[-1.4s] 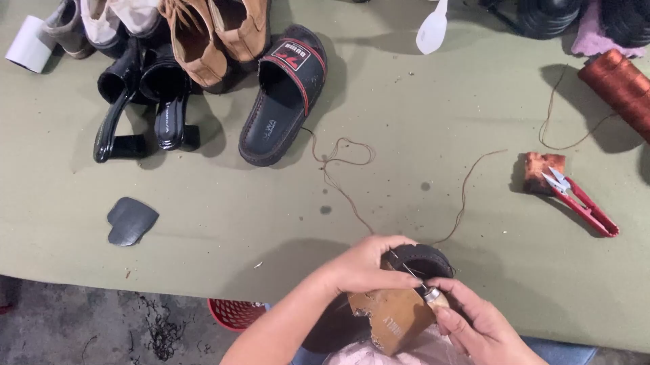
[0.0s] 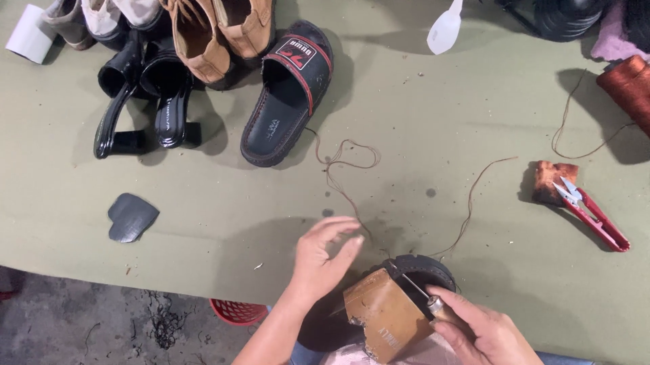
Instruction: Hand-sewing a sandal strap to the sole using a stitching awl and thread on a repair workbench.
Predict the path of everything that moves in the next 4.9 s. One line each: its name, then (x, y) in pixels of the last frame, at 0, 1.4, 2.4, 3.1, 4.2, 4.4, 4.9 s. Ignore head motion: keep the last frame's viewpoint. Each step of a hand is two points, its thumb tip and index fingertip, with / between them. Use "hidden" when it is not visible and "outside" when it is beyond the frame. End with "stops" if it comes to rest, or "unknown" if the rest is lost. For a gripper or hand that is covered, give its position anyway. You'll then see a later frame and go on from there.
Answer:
black sandal with tan strap: (376, 312) (380, 325) (378, 294) (381, 298) (372, 306) (372, 307) (372, 311)
wooden-handled stitching awl: (437, 306) (435, 313) (424, 285) (431, 295) (422, 288) (421, 289) (430, 306)
left hand: (359, 239)/(361, 229) (412, 313)/(425, 262) (403, 262)/(410, 259) (403, 264)/(410, 257) (399, 276)/(402, 266) (399, 276)/(399, 267) (371, 257)/(379, 252)
right hand: (440, 327)/(434, 287) (438, 333)/(426, 298) (427, 297)/(420, 270) (434, 309)/(424, 281) (430, 294)/(414, 277) (426, 299)/(416, 276) (435, 320)/(424, 290)

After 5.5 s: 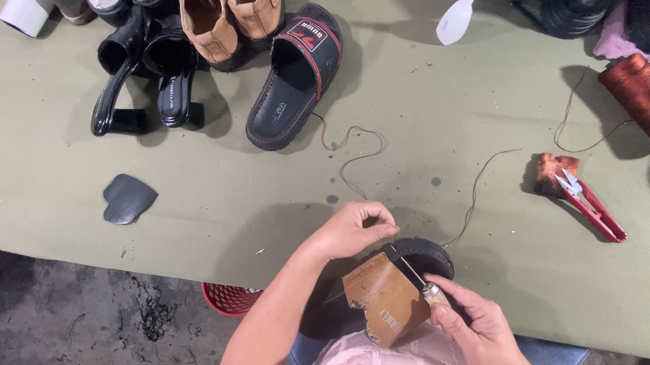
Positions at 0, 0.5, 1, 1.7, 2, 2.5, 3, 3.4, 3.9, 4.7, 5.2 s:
wooden-handled stitching awl: (433, 294) (432, 295) (435, 293) (433, 290) (432, 295) (435, 291) (436, 292) (437, 298) (436, 295) (434, 298) (450, 312)
brown sewing thread: (366, 201) (365, 201) (366, 209) (369, 209) (369, 209) (369, 209) (369, 209) (369, 209) (369, 209) (369, 209) (395, 200)
left hand: (396, 229)/(392, 233) (391, 225)/(387, 233) (409, 298)/(427, 238) (402, 266)/(411, 258) (397, 263)/(408, 255) (397, 256)/(408, 237) (398, 258)/(416, 239) (400, 260)/(422, 244) (399, 259)/(420, 245) (400, 263)/(421, 248) (395, 254)/(407, 230)
right hand: (437, 308)/(426, 277) (436, 311)/(426, 279) (439, 308)/(427, 279) (436, 303)/(425, 279) (437, 309)/(425, 283) (438, 305)/(438, 272) (437, 308)/(438, 276) (445, 310)/(427, 284) (437, 313)/(438, 279) (438, 315)/(434, 284) (458, 328)/(444, 296)

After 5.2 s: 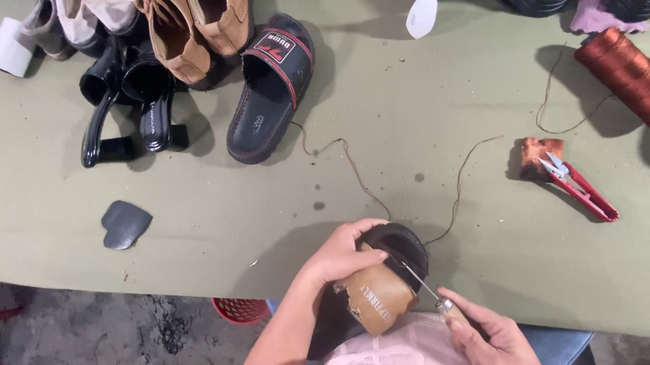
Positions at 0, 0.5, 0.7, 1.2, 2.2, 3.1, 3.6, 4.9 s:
black sandal with tan strap: (370, 294) (379, 299) (379, 300) (378, 299) (366, 294) (372, 293) (360, 281) (362, 278)
wooden-handled stitching awl: (446, 306) (446, 300) (445, 299) (448, 293) (495, 258) (480, 278) (471, 291) (471, 291)
brown sewing thread: (378, 201) (382, 206) (384, 206) (386, 207) (378, 203) (386, 212) (385, 204) (372, 206)
left hand: (382, 255)/(394, 229) (401, 263)/(384, 251) (399, 250)/(392, 250) (394, 247)/(391, 259) (383, 232)/(408, 243) (401, 249)/(407, 246) (383, 200)/(382, 208) (373, 220)/(369, 220)
right hand: (454, 322)/(440, 290) (450, 313)/(439, 279) (448, 311)/(435, 277) (452, 307)/(440, 275) (476, 268)/(484, 241) (406, 238)/(409, 240) (499, 258)/(506, 261) (418, 242)/(430, 220)

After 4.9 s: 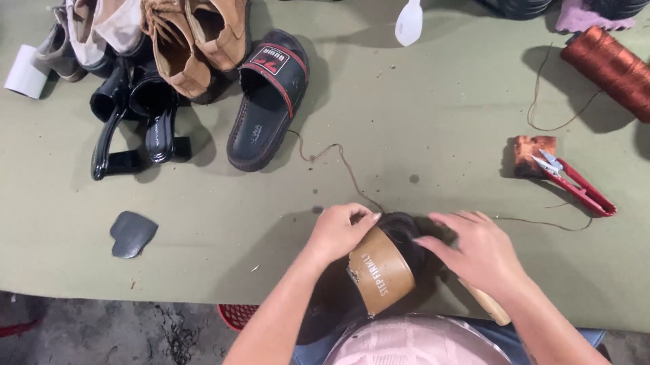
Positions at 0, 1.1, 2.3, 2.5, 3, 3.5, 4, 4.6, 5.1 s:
black sandal with tan strap: (368, 278) (364, 299) (367, 292) (368, 291) (371, 291) (368, 288) (372, 288) (373, 282) (377, 281)
wooden-handled stitching awl: (475, 291) hidden hidden hidden hidden hidden hidden (468, 278) (501, 258)
brown sewing thread: (376, 206) (383, 223) (357, 209) (360, 212) (371, 217) (363, 211) (375, 214) (377, 206) (380, 206)
left hand: (376, 219)/(373, 220) (384, 234)/(389, 235) (380, 238)/(383, 219) (373, 223)/(367, 218) (384, 224)/(383, 233) (353, 221)/(357, 223) (386, 222)/(387, 227) (377, 213)/(380, 219) (376, 211)/(378, 220)
right hand: (422, 240)/(434, 219) (410, 268)/(415, 241) (417, 251)/(422, 226) (421, 251)/(426, 228) (420, 255)/(426, 229) (422, 255)/(425, 228) (419, 252)/(421, 225) (469, 274)/(482, 260) (500, 275)/(497, 250)

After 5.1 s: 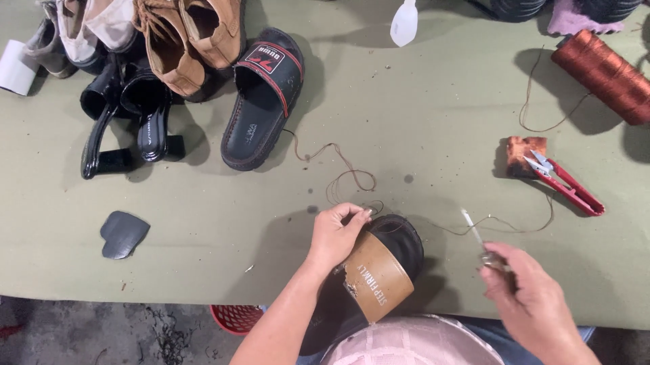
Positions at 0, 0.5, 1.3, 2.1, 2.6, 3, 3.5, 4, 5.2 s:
wooden-handled stitching awl: (489, 258) (482, 274) (415, 265) (413, 268) (415, 265) (415, 266) (409, 262) (405, 261) (395, 245)
brown sewing thread: (371, 207) (369, 207) (367, 206) (367, 205) (368, 205) (367, 205) (362, 212) stops
left hand: (367, 211)/(369, 221) (365, 212)/(368, 219) (364, 212)/(366, 219) (365, 212)/(366, 218) (365, 212)/(366, 218) (365, 212)/(365, 219) (361, 221)/(365, 228) stops
right hand: (487, 274)/(485, 250) (484, 295)/(478, 257) (422, 280)/(412, 247) (423, 282)/(413, 253) (425, 280)/(415, 250) (426, 279)/(414, 252) (420, 278)/(405, 247) (417, 275)/(402, 246) (400, 254)/(395, 230)

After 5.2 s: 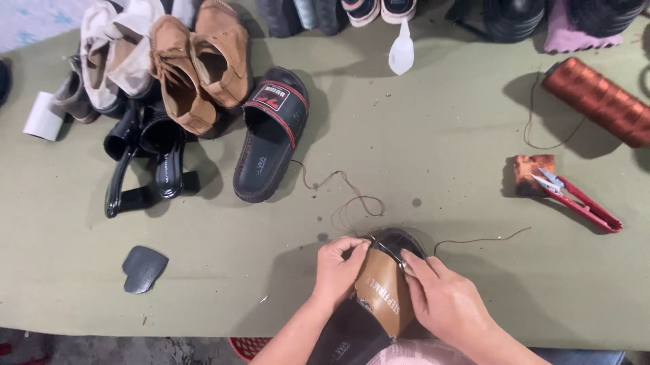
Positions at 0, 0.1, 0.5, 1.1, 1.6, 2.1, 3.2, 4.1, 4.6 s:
black sandal with tan strap: (372, 299) (374, 304) (369, 330) (370, 327) (371, 322) (373, 322) (376, 319) (378, 319) (383, 322)
wooden-handled stitching awl: (406, 268) (412, 274) (421, 308) (425, 304) (427, 301) (430, 300) (427, 307) (449, 310) (444, 313)
brown sewing thread: (366, 234) (367, 237) (369, 252) (378, 244) (364, 235) (346, 226) (358, 235) (363, 223) (368, 236)
left hand: (365, 245)/(371, 246) (363, 245)/(368, 247) (376, 258)/(376, 265) (390, 253)/(389, 258) (369, 238)/(370, 246) (388, 291)/(388, 234) (389, 282)/(397, 275) (390, 277)/(387, 250) (395, 268)/(396, 267)
right hand: (411, 277)/(405, 252) (419, 287)/(413, 261) (429, 322)/(424, 291) (431, 319)/(425, 288) (434, 317)/(426, 285) (439, 315)/(424, 289) (439, 317)/(419, 297) (460, 334)/(450, 299) (455, 335)/(445, 298)

